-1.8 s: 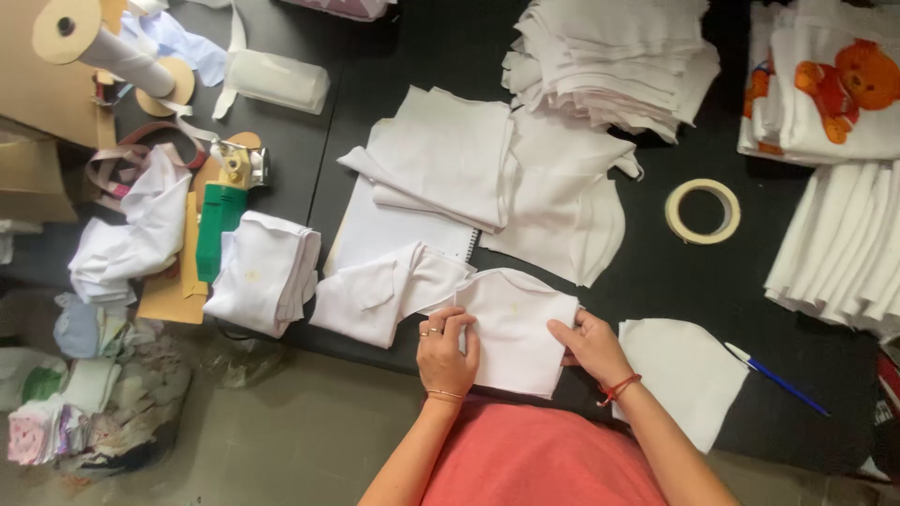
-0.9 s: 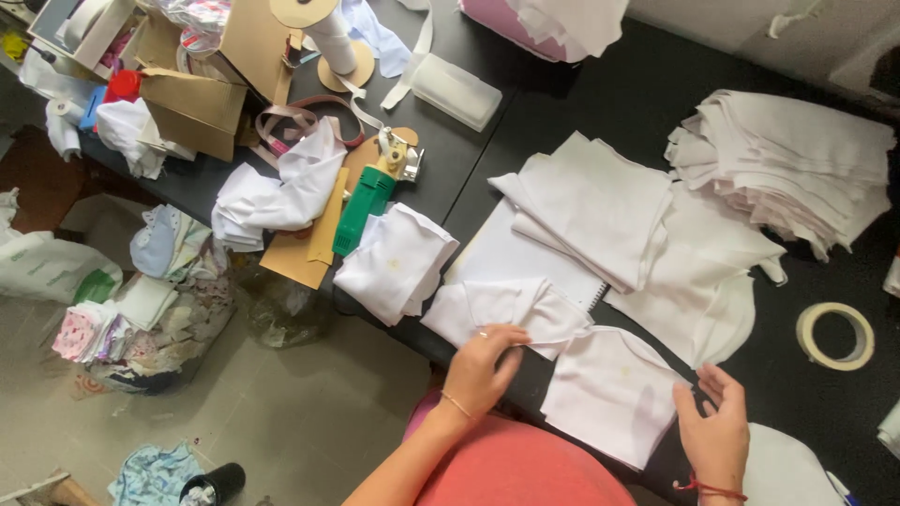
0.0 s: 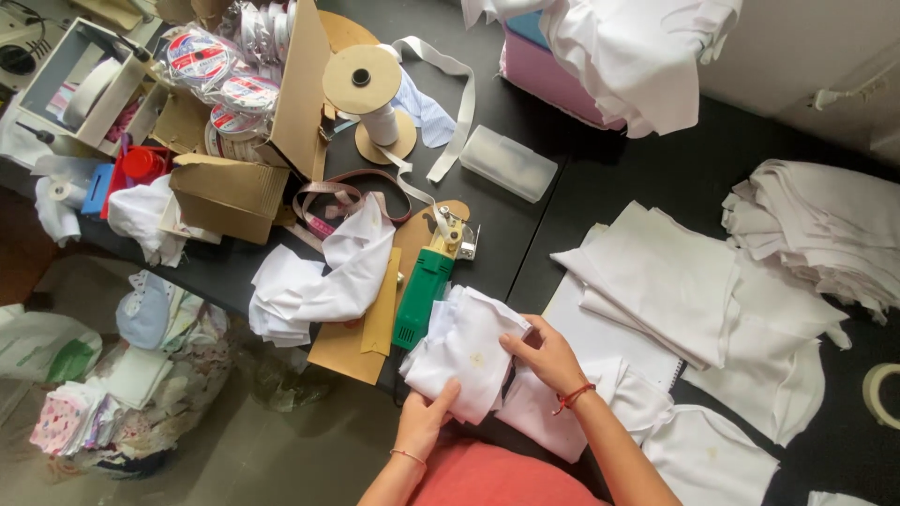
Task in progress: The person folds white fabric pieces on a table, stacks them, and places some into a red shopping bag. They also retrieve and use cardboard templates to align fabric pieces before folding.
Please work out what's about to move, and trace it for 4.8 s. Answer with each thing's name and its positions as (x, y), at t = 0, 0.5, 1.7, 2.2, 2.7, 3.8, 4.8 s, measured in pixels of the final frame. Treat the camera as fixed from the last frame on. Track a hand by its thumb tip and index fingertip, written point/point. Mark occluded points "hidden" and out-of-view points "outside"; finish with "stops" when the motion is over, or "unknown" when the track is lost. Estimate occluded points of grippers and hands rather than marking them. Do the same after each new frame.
white garment panels with bear prints: (626, 49) (626, 49) (626, 49) (607, 18) outside outside (607, 305)
left hand: (457, 382)/(452, 385) (454, 384)/(443, 379) (467, 267)/(474, 265) outside outside outside (662, 463)/(692, 451)
right hand: (503, 339)/(509, 324) (504, 338)/(512, 328) (562, 340)/(597, 306) unknown

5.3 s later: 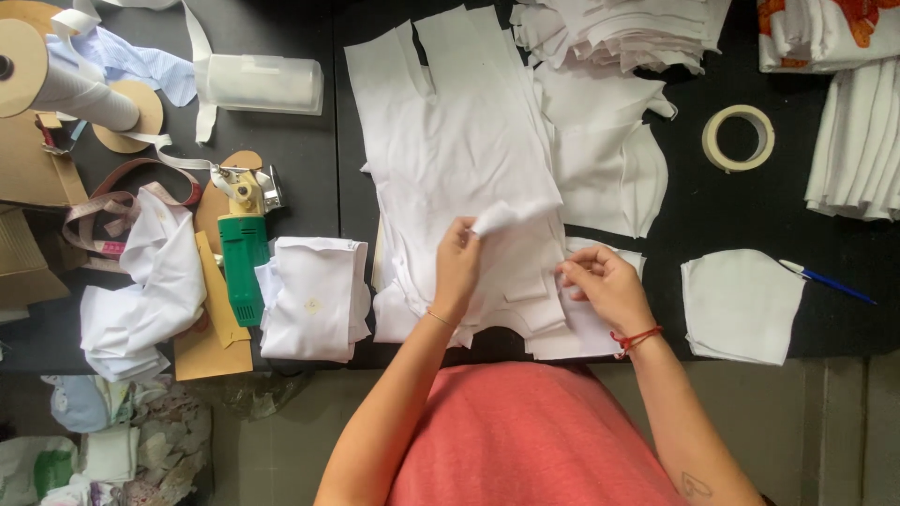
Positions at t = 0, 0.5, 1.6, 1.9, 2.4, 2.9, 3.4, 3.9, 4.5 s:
white garment panels with bear prints: (457, 176) (452, 182) (453, 184) (455, 184) (456, 185) (454, 183) (447, 188) (417, 192) (453, 197)
left hand: (480, 240)/(485, 230) (379, 181)/(347, 143) (496, 308)/(516, 282) (486, 286)/(498, 255) (410, 227)/(398, 203) (490, 281)/(486, 278) (469, 311)/(486, 283) (357, 268)/(355, 252) (424, 228)/(400, 182)
right hand: (564, 268)/(567, 263) (527, 284)/(532, 281) (548, 312)/(557, 298) (549, 283)/(557, 272) (549, 325)/(557, 307) (553, 315)/(561, 289) (509, 273)/(516, 263) (445, 194)/(451, 184) (552, 320)/(560, 300)

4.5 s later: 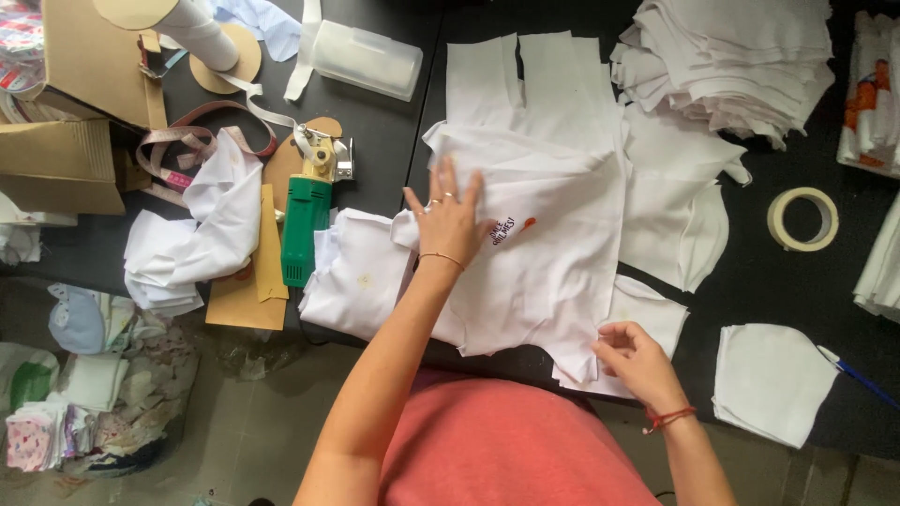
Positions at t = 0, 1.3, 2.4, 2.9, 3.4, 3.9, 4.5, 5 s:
white garment panels with bear prints: (532, 204) (525, 170) (536, 156) (533, 182) (568, 95) (552, 84) outside hidden
bunch of long white sleeve pieces: (499, 300) (499, 300) (499, 300) (499, 300) (499, 300) (499, 300) (499, 300) (535, 278)
left hand: (489, 227)/(479, 177) (428, 148)/(431, 141) (518, 247)/(508, 234) (506, 308)/(525, 274) (552, 60)/outside (529, 76)/(521, 62) outside (507, 300)/(487, 259)
right hand: (594, 347)/(602, 329) (599, 332)/(596, 317) (598, 310)/(585, 300) (572, 290)/(578, 285) (658, 139)/(654, 129) (627, 239)/(625, 233) (664, 308)/(665, 301) (673, 346)/(684, 332)

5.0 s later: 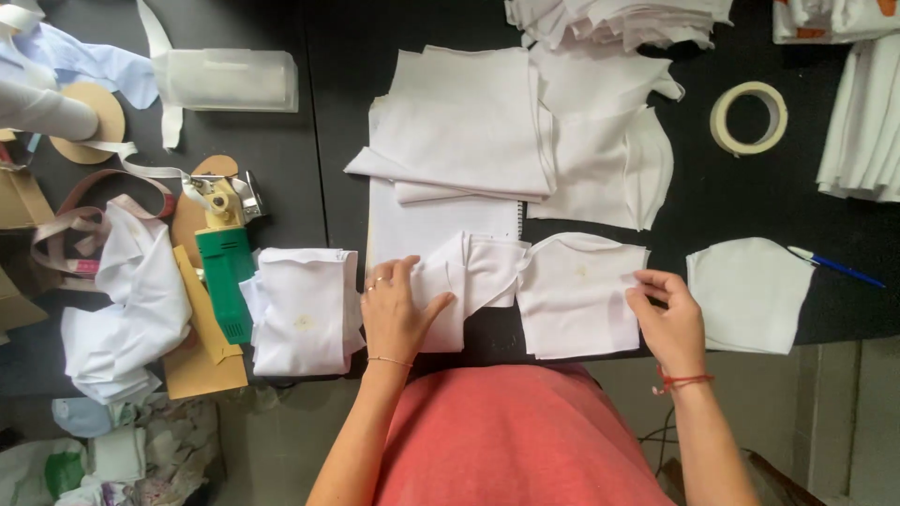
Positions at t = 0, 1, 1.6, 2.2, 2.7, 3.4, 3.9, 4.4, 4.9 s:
bunch of long white sleeve pieces: (443, 288) (489, 291) (461, 293) (506, 261) (521, 261) (537, 253) (556, 259) (408, 301) (409, 299)
bunch of folded white garment panels: (457, 124) (457, 124) (457, 124) (457, 124) (457, 124) (457, 124) (457, 124) (457, 124) (478, 138)
left hand: (449, 296)/(416, 261) (455, 298)/(459, 281) (400, 302)/(399, 280) (387, 287)/(375, 291) (397, 279)/(382, 285) (516, 302)/(516, 293) (466, 288)/(457, 295) (448, 304)/(431, 267) (456, 130)/(462, 112)
right hand: (629, 294)/(637, 276) (485, 316)/(504, 251) (510, 309)/(523, 268) (635, 280)/(631, 276) (662, 281)/(687, 258) (677, 272)/(666, 263) (621, 279)/(638, 269) (469, 236)/(463, 223) (569, 248)/(560, 238)

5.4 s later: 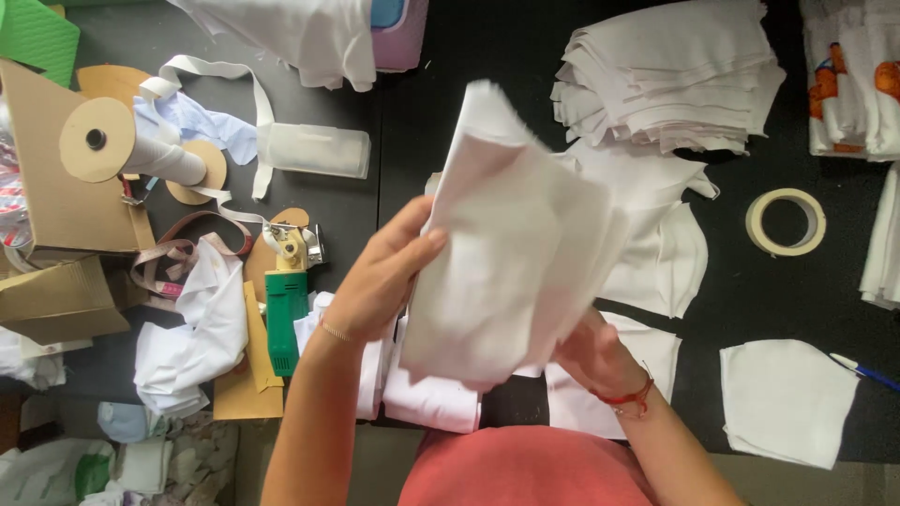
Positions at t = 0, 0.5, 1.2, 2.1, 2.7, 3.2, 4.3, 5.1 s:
bunch of folded white garment panels: (506, 246) (460, 362) (466, 361) (466, 377) (464, 361) (451, 425) stops
bunch of curved white fabric pieces: (511, 216) (511, 216) (511, 216) (511, 216) (511, 216) (517, 203) (519, 332) (511, 342)
left hand: (443, 234)/(459, 200) (410, 342)/(404, 306) (438, 371)/(426, 369) (440, 448)/(445, 435) (459, 299)/(448, 277) (511, 232)/(530, 226) (521, 331)/(518, 324) (405, 308)/(421, 316)
right hand: (599, 329)/(539, 282) (488, 389)/(486, 364) (520, 380)/(525, 353) (510, 349)/(509, 309) (525, 364)/(515, 348) (567, 323)/(546, 320) (531, 351)/(537, 302) (632, 343)/(629, 340)

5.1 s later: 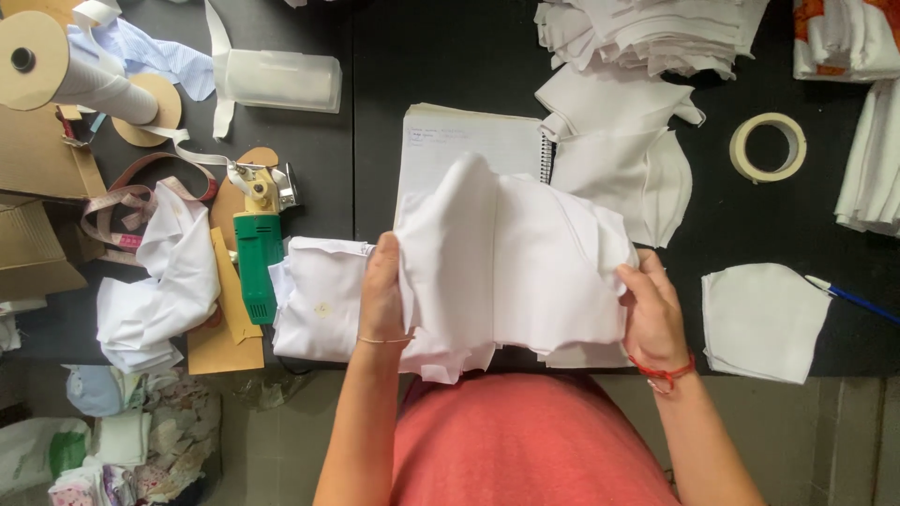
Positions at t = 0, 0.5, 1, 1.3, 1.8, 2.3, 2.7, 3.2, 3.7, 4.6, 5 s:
bunch of curved white fabric pieces: (506, 264) (501, 271) (491, 267) (512, 273) (505, 273) (508, 268) (502, 274) (498, 274) (487, 273) (450, 256) (428, 280)
left hand: (394, 234)/(411, 243) (593, 325)/(552, 281) (555, 312)/(546, 291) (468, 311)/(477, 283) (428, 304)/(410, 278) (425, 300)/(410, 287) (430, 301)/(395, 269) (427, 292)/(398, 270) (404, 299)/(389, 266) (488, 257)/(458, 232) (426, 269)/(427, 251)
right hand: (625, 268)/(621, 265) (595, 286)/(597, 281) (576, 294)/(576, 286) (626, 293)/(631, 283) (579, 283)/(595, 272) (480, 339)/(479, 336) (592, 290)/(624, 266) (586, 275)/(608, 257) (566, 261)/(580, 251) (478, 280)/(465, 266) (535, 272)/(526, 265)

